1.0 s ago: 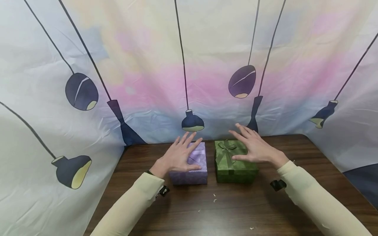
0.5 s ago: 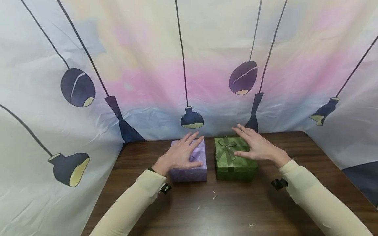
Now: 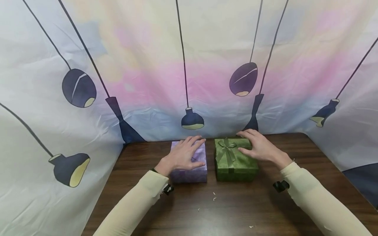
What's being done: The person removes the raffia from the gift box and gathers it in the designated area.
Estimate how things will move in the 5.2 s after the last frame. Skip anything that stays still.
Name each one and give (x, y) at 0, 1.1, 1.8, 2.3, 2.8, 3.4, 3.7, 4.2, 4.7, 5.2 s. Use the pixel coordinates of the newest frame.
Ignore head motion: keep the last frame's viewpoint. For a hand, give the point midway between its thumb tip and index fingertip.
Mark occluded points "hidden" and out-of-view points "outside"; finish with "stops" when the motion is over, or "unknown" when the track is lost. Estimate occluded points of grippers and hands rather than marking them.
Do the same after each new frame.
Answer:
left hand: (201, 152) (207, 153) (211, 156) (212, 157) (212, 158) (213, 158) (214, 159) stops
right hand: (233, 142) (241, 145) (242, 146) (243, 148) stops

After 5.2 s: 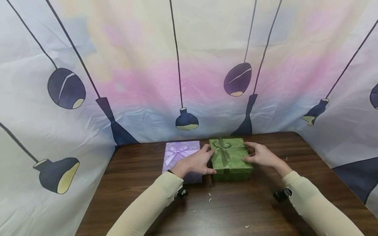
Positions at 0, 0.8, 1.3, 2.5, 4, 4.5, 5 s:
green gift box lid with bow: (230, 154) (230, 154) (230, 154) (231, 151) (233, 156) (235, 160) (238, 165)
left hand: (211, 161) (211, 162) (212, 161) (212, 159) (212, 165) (214, 169) (216, 175)
right hand: (238, 151) (238, 151) (240, 150) (242, 145) (246, 151) (250, 154) (254, 159)

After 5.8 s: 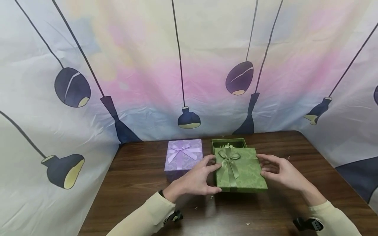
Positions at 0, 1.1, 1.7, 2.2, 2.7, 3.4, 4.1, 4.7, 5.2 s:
green gift box lid with bow: (239, 168) (241, 176) (242, 180) (243, 185) (246, 191) (244, 197) (242, 203) stops
left hand: (217, 177) (217, 185) (219, 190) (220, 196) (223, 203) (222, 210) (222, 215) (222, 218) (222, 218)
right hand: (255, 164) (255, 172) (257, 172) (258, 177) (259, 182) (256, 186) (254, 190) (254, 193) (253, 194)

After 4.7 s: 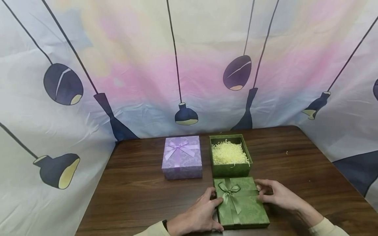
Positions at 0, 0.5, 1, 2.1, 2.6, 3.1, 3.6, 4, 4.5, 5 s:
left hand: (220, 215) (220, 215) (219, 215) (219, 209) (220, 201) (215, 169) (212, 156) stops
right hand: (252, 189) (251, 190) (250, 191) (249, 184) (251, 178) (248, 184) (250, 189) stops

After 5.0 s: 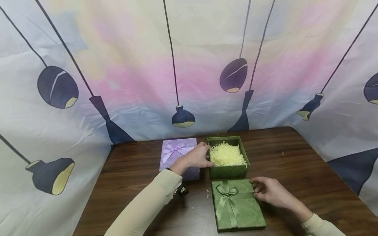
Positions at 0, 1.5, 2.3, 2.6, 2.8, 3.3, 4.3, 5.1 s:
pale yellow raffia bunch: (227, 155) (227, 155) (227, 155) (227, 155) (222, 155) (221, 155) (218, 158) (218, 158)
right hand: (247, 190) (236, 151) (225, 148) (220, 148) (218, 150) (214, 156) (211, 160) (214, 160)

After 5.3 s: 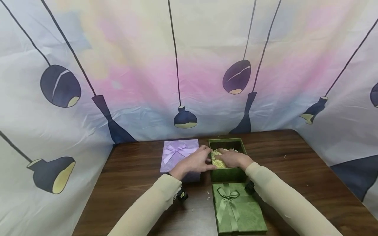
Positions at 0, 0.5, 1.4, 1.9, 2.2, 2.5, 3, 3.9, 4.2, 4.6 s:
pale yellow raffia bunch: (219, 160) (219, 160) (220, 162) (220, 162) (220, 161) (220, 160) (221, 158) (223, 154) (224, 152) (227, 150)
right hand: (216, 162) (215, 162) (214, 164) (212, 165) (211, 165) (212, 164) (214, 160) (219, 154) (220, 153) (223, 150)

